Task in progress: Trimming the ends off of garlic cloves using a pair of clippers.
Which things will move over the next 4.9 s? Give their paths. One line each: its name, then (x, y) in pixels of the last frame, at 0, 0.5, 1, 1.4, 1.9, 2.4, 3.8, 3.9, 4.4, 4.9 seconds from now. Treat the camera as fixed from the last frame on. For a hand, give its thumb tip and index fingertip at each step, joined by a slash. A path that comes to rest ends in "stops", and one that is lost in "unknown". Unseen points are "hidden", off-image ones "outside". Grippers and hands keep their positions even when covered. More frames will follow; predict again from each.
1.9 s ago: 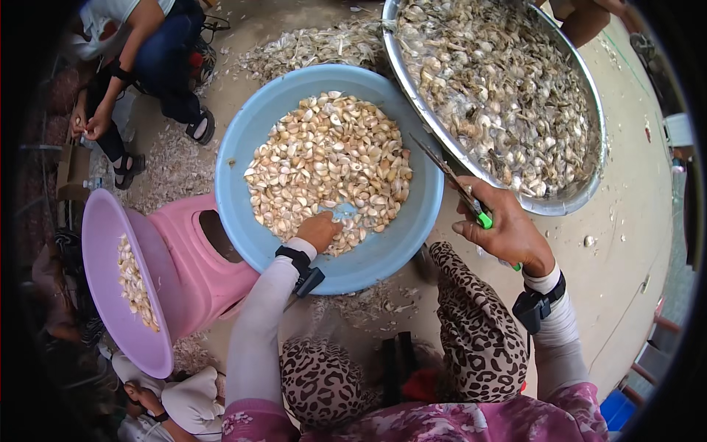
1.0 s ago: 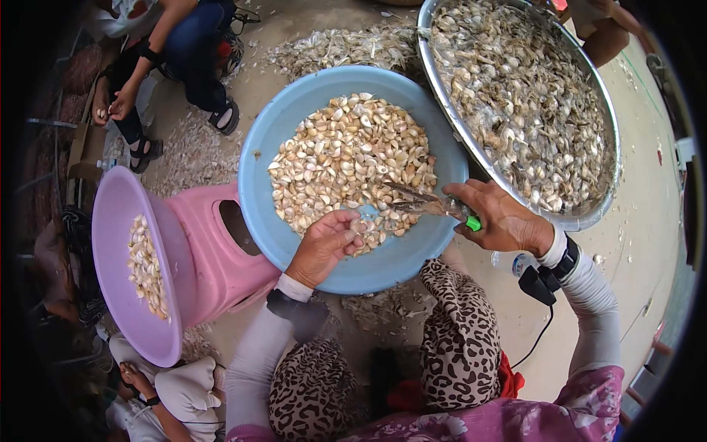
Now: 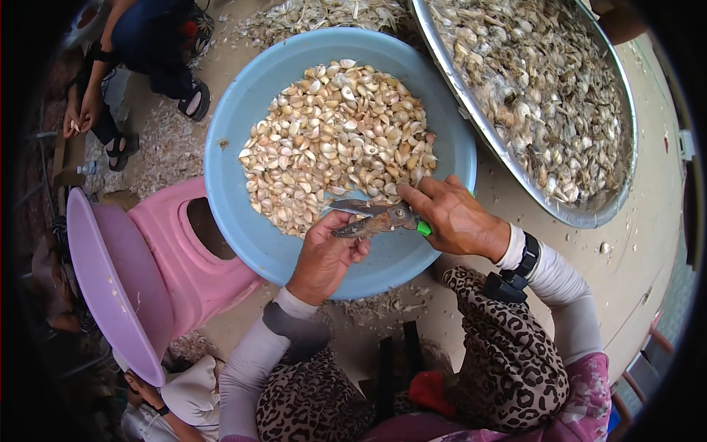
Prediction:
green-handled clippers: (395, 218) (406, 215) (412, 211) (418, 209) (415, 210) (412, 212) (414, 220) (413, 221) (427, 204) (433, 207)
handful of garlic cloves: (353, 221) (371, 222) (368, 222) (367, 222) (364, 222) (361, 217) (371, 231) (369, 231) (360, 215) (350, 217)
left hand: (353, 234)/(356, 217) (368, 227)/(375, 223) (354, 214)/(352, 204) (358, 221)/(353, 214) (358, 215)/(361, 194) (361, 222)/(358, 203) (363, 228)/(365, 207) (364, 228)/(367, 207) (360, 211)/(364, 202) (371, 225)/(369, 220)
right hand: (426, 227)/(403, 189) (429, 237)/(414, 214) (436, 232)/(422, 202) (442, 229)/(430, 201) (441, 229)/(432, 197) (441, 228)/(429, 192) (443, 235)/(426, 204) (444, 236)/(428, 211) (446, 229)/(429, 193) (455, 229)/(442, 187)

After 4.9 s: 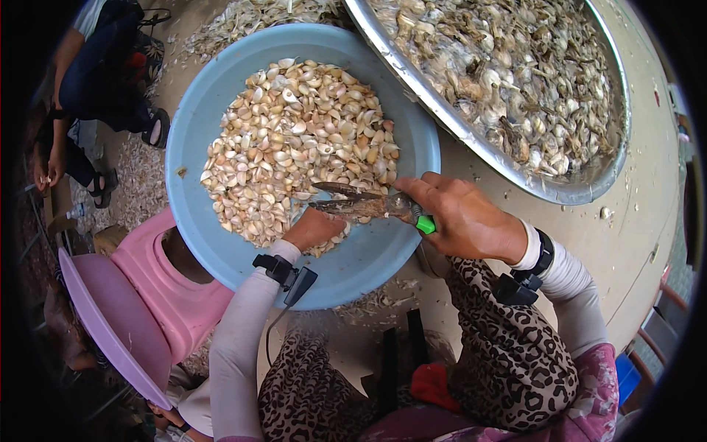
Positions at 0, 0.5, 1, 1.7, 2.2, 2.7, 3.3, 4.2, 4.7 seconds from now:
green-handled clippers: (393, 206) (396, 209) (389, 209) (371, 218) (374, 221) (371, 221) (375, 205) (379, 216) (379, 216)
handful of garlic cloves: (313, 225) (308, 226) (303, 227) (311, 232) (316, 231) (322, 244) hidden hidden hidden
left hand: (343, 225)/(342, 219) (340, 228)/(349, 219) (301, 213)/(308, 211) (326, 245)/(319, 221) (332, 247)/(322, 218) (328, 258)/(327, 233) (82, 349)/(79, 344) (310, 245)/(323, 240) (307, 248)/(315, 247)
right hand: (423, 226)/(401, 182) (426, 225)/(403, 181) (419, 224)/(398, 187) (402, 229)/(378, 190) (407, 230)/(383, 194) (403, 235)/(378, 207) (407, 223)/(394, 194) (412, 230)/(393, 199) (410, 231)/(394, 203)

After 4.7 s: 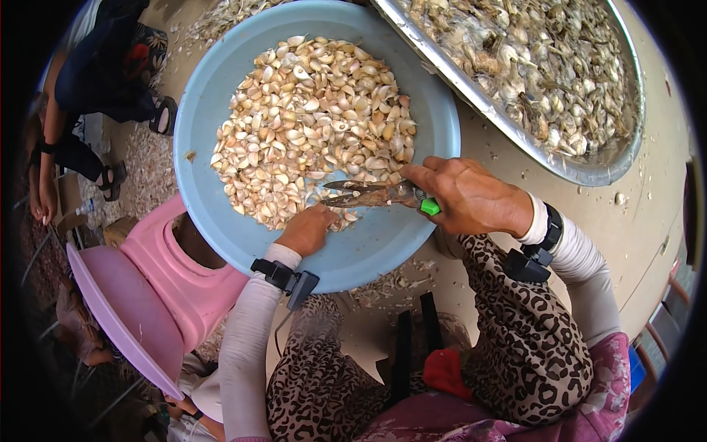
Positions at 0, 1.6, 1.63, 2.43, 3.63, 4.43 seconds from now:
green-handled clippers: (398, 193) (389, 198) (390, 198) (389, 203) (393, 207) (403, 187)
handful of garlic cloves: hidden (335, 206) (335, 206) (339, 218) (336, 221) hidden
left hand: (323, 229)/(331, 227) (333, 223)/(331, 200) (334, 221)/(332, 198) (342, 224)/(335, 208) (336, 219)/(336, 212) (344, 186)/(342, 181)
right hand: (430, 208)/(413, 179) (431, 200)/(404, 168) (431, 201)/(403, 168) (431, 202)/(408, 173) (428, 225)/(408, 207) (433, 208)/(415, 179)

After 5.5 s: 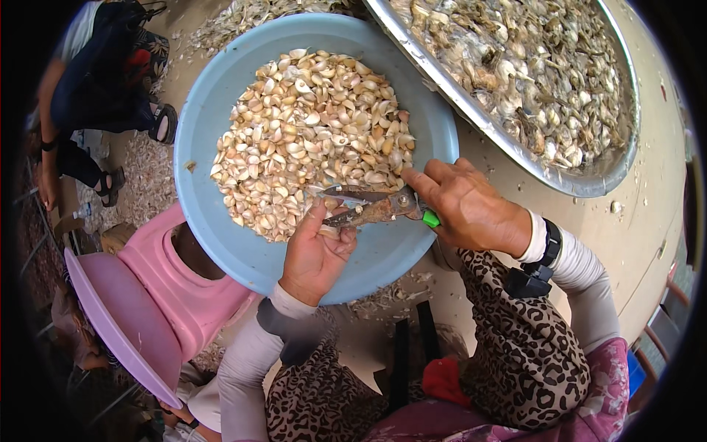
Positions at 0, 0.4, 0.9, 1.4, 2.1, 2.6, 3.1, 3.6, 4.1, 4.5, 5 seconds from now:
green-handled clippers: (398, 203) (397, 201) (401, 205) (401, 210) (407, 197) (412, 202) (412, 200) (411, 198) (405, 205) stops
handful of garlic cloves: (330, 230) (340, 236) (341, 234) (345, 233) hidden hidden hidden (326, 207) (343, 225) stops
left hand: (315, 201)/(334, 198) (330, 215)/(338, 208) (333, 220)/(339, 201) (342, 227)/(340, 206) (332, 193)/(334, 186) (334, 208)/(342, 201) (326, 206)/(331, 203) (323, 196)/(329, 187) (334, 213)/(345, 192) (333, 209)/(342, 196) (343, 221)/(348, 214)
right hand: (435, 215)/(412, 175) (439, 204)/(418, 172) (440, 211)/(418, 174) (442, 222)/(416, 182) (434, 216)/(422, 184) (440, 218)/(428, 185) (441, 218)/(428, 183) (441, 216)/(426, 178) (442, 216)/(423, 177) (446, 218)/(428, 182) (447, 222)/(434, 199)

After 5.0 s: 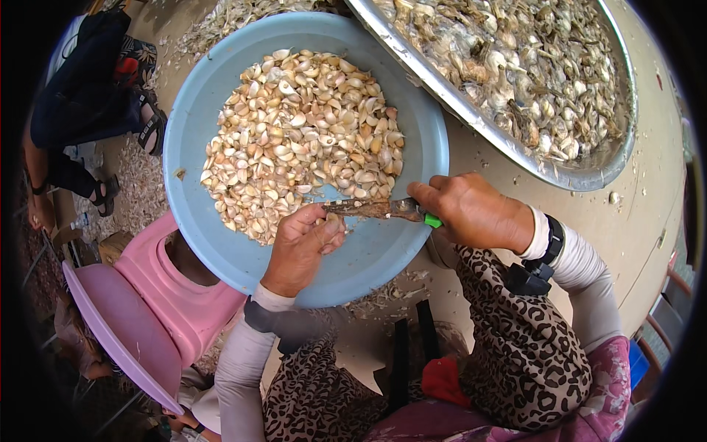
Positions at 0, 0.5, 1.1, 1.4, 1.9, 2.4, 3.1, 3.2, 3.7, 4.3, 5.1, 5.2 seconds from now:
handful of garlic cloves: (333, 227) hidden hidden hidden (330, 233) (337, 242) (326, 246) (328, 247) (336, 249) (343, 255) (349, 260) (349, 260)
left hand: (332, 223)/(338, 216) (327, 210)/(328, 209) (324, 226)/(328, 223) (324, 222)/(329, 218) (326, 209)/(330, 198) (335, 222)/(343, 202) (318, 219)/(329, 207) (320, 218)/(332, 204) (329, 225)/(336, 209) (337, 234)/(343, 214) (346, 240)/(350, 219) (347, 241)/(349, 218)
right hand: (440, 221)/(426, 198) (434, 217)/(422, 189) (438, 217)/(425, 189) (437, 218)/(424, 187) (441, 211)/(411, 172) (440, 213)/(413, 171) (438, 216)/(411, 168) (439, 215)/(412, 170) (441, 210)/(412, 171) (436, 222)/(416, 187) stops

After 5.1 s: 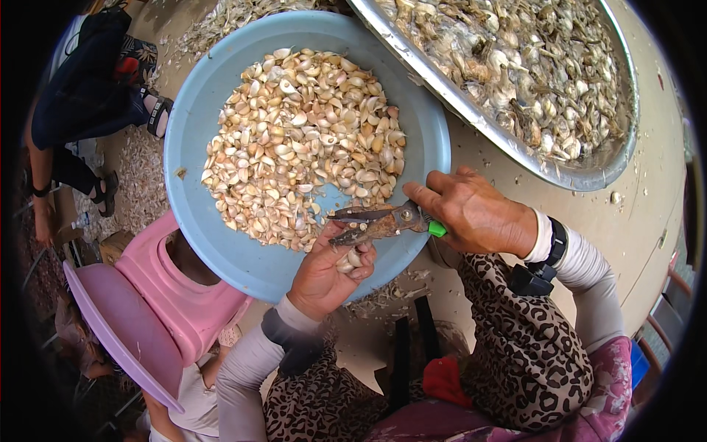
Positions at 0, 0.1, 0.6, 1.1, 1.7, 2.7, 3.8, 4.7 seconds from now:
green-handled clippers: (401, 219) (401, 218) (401, 202) (398, 221) (398, 218) (401, 224) (434, 180) (427, 195)
handful of garlic cloves: (349, 260) (349, 260) (337, 264) (334, 267) (339, 269) hidden hidden hidden
left hand: (347, 240)/(350, 218) (347, 241)/(350, 218) (334, 240)/(347, 233) (333, 248)/(347, 228) (340, 249)/(356, 239) (222, 310)/(205, 281) (319, 207)/(327, 196) (351, 203)/(352, 184)
right hand: (438, 227)/(413, 187) (438, 227)/(413, 187) (432, 221)/(418, 193) (435, 221)/(411, 190) (435, 231)/(421, 208) (440, 220)/(417, 196) (452, 200)/(437, 156) (456, 210)/(438, 166)

